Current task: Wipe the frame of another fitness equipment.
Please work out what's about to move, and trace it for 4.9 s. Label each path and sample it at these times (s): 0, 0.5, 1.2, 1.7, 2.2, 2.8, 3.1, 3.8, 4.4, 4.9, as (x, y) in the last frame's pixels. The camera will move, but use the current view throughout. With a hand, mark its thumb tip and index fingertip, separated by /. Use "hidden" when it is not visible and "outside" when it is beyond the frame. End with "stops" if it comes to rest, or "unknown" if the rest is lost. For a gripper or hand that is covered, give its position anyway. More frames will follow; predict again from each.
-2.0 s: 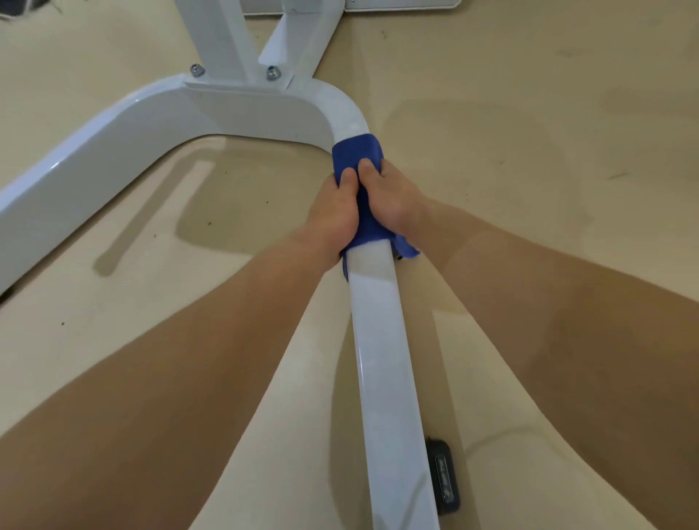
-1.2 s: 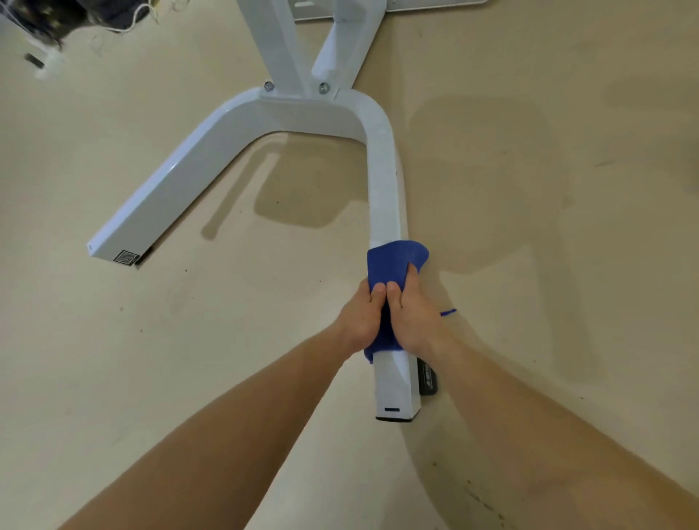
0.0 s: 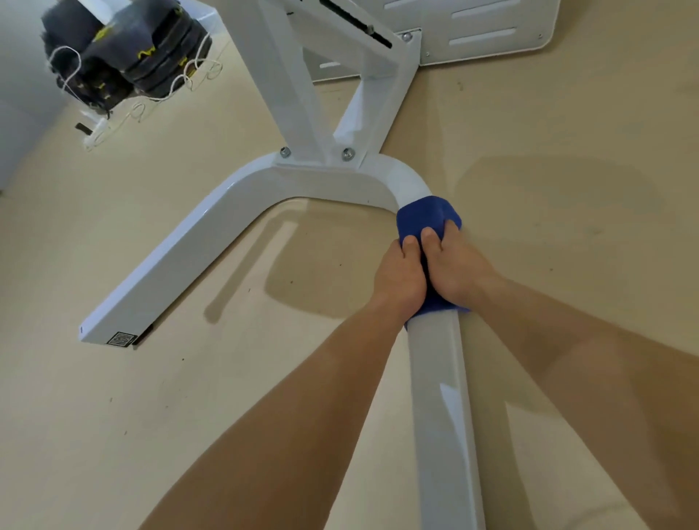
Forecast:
blue cleaning cloth: (428, 246) (403, 189) (384, 182) (421, 217) (388, 180) (379, 215) (368, 193) (345, 197) (335, 197) (371, 197)
left hand: (408, 236)/(424, 250) (393, 172)/(398, 192) (376, 160)/(377, 186) (411, 209)/(429, 223) (378, 160)/(388, 181) (370, 233)/(376, 242) (341, 202)/(336, 194) (313, 183)/(311, 187) (307, 178)/(308, 182) (372, 196)/(378, 202)
right hand: (427, 228)/(428, 239) (402, 165)/(397, 190) (381, 153)/(380, 174) (421, 198)/(424, 199) (382, 153)/(381, 171) (389, 191)/(372, 180) (388, 185)/(390, 158) (383, 185)/(386, 165) stops

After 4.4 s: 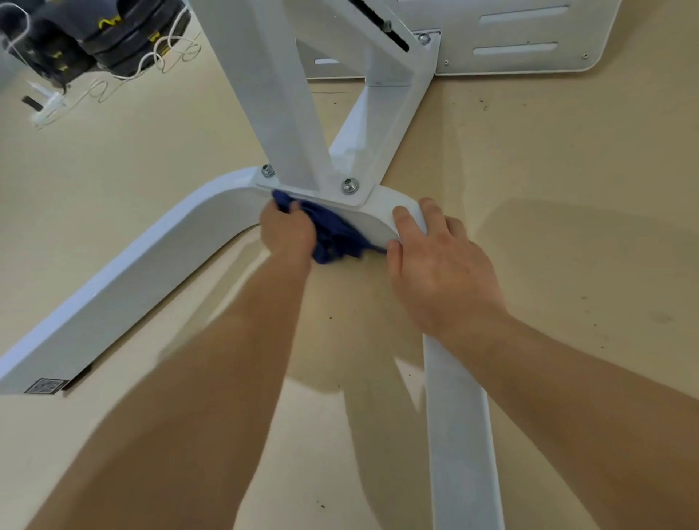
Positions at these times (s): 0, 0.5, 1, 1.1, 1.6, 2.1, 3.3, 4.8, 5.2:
blue cleaning cloth: (328, 229) (375, 241) (317, 221) (349, 226) (357, 186) (380, 213) hidden hidden hidden
left hand: (294, 205)/(295, 208) (377, 240)/(383, 248) (290, 203)/(285, 190) (323, 224)/(313, 191) (364, 217)/(378, 186) (395, 238)/(397, 218) unknown
right hand: (397, 237)/(402, 203) (397, 234)/(402, 205) (400, 237)/(402, 201) (399, 238)/(402, 203) (401, 240)/(400, 205) (411, 245)/(431, 189) unknown

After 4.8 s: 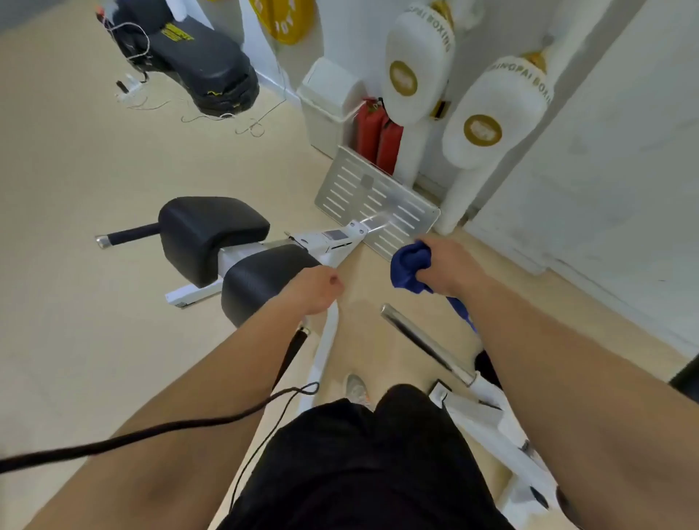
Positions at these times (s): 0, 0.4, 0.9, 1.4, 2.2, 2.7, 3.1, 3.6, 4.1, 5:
blue cleaning cloth: (412, 268) (351, 192) (330, 143) (380, 105) (403, 139) (418, 182) (390, 226) (360, 260) (324, 283) (334, 298)
left hand: (333, 284)/(334, 297) (292, 234)/(293, 247) (299, 181)/(300, 187) (350, 131)/(351, 139) (393, 168)/(395, 177) (415, 217)/(414, 217) (389, 244)/(385, 245) (358, 264)/(358, 264) (321, 291)/(316, 293) (341, 301)/(330, 304)
right hand: (427, 277)/(416, 266) (365, 197)/(351, 184) (341, 139)/(320, 130) (391, 98)/(377, 99) (410, 130)/(393, 134) (423, 176)/(412, 179) (392, 222)/(388, 225) (362, 262)/(353, 262) (331, 282)/(321, 280) (340, 297)/(334, 298)

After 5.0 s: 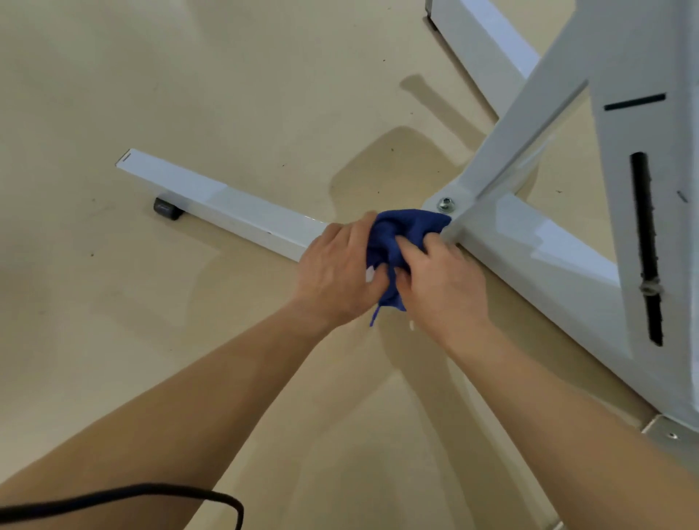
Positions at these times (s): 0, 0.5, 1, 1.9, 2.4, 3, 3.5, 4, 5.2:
blue cleaning cloth: (398, 245) (440, 232) (462, 191) (495, 157) (552, 87) outside (594, 48) (615, 184) (652, 277)
left hand: (382, 263)/(373, 223) (412, 231)/(417, 210) (474, 199)/(449, 179) (499, 138)/(495, 130) (569, 64)/(546, 9) (641, 19)/outside (607, 130)/(653, 7) (627, 250)/(660, 179) (628, 281)/(621, 263)
right hand: (400, 270)/(400, 251) (446, 260)/(469, 200) (477, 232)/(476, 196) (485, 244)/(486, 209) (533, 230)/(522, 211) (642, 195)/(627, 152) outside outside (666, 302)/(684, 261)

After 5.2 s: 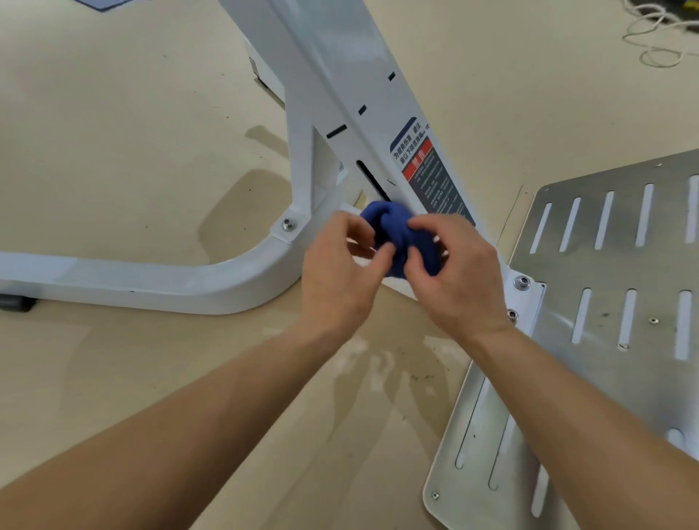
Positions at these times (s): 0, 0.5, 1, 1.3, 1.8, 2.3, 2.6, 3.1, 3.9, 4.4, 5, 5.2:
blue cleaning cloth: (399, 237) (434, 257) (436, 283) (447, 312) (388, 303) (336, 255) (325, 253) (322, 249) (365, 272) (357, 267) (378, 278) (390, 284)
left hand: (388, 244)/(376, 233) (419, 238)/(411, 237) (406, 268)/(404, 272) (426, 295)/(421, 296) (373, 280)/(369, 287) (329, 277)/(342, 255) (320, 294)/(329, 276) (290, 302)/(294, 285) (298, 307)/(302, 283) (342, 291)/(337, 273) (369, 282)/(361, 262) (383, 262)/(366, 258)
right hand: (414, 251)/(411, 222) (454, 238)/(444, 229) (451, 274)/(452, 272) (468, 303)/(473, 305) (395, 312)/(396, 293) (339, 271)/(347, 230) (326, 256)/(336, 215) (328, 260)/(342, 215) (372, 296)/(371, 245) (371, 280)/(358, 240) (406, 342)/(401, 326) (405, 354)/(406, 343)

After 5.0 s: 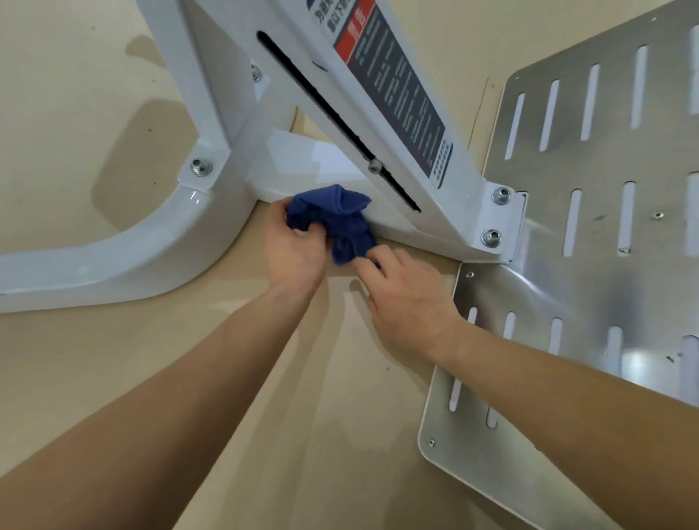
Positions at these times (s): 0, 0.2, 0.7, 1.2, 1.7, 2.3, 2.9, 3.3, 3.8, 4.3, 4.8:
blue cleaning cloth: (333, 219) (349, 224) (400, 241) (453, 265) (371, 236) (311, 193) (348, 262) (393, 346) hidden hidden hidden
left hand: (323, 226)/(308, 203) (335, 197)/(313, 196) (392, 216)/(366, 221) (440, 256)/(423, 259) (353, 215)/(341, 213) (299, 165)/(297, 150) (331, 227)/(341, 216) (352, 317)/(376, 336) unknown
right hand: (378, 288)/(370, 271) (380, 302)/(378, 290) (466, 295)/(466, 288) (507, 271)/(508, 265) (456, 269)/(459, 268) (358, 282)/(358, 281) (385, 302)/(385, 257) (386, 376)/(365, 305) unknown

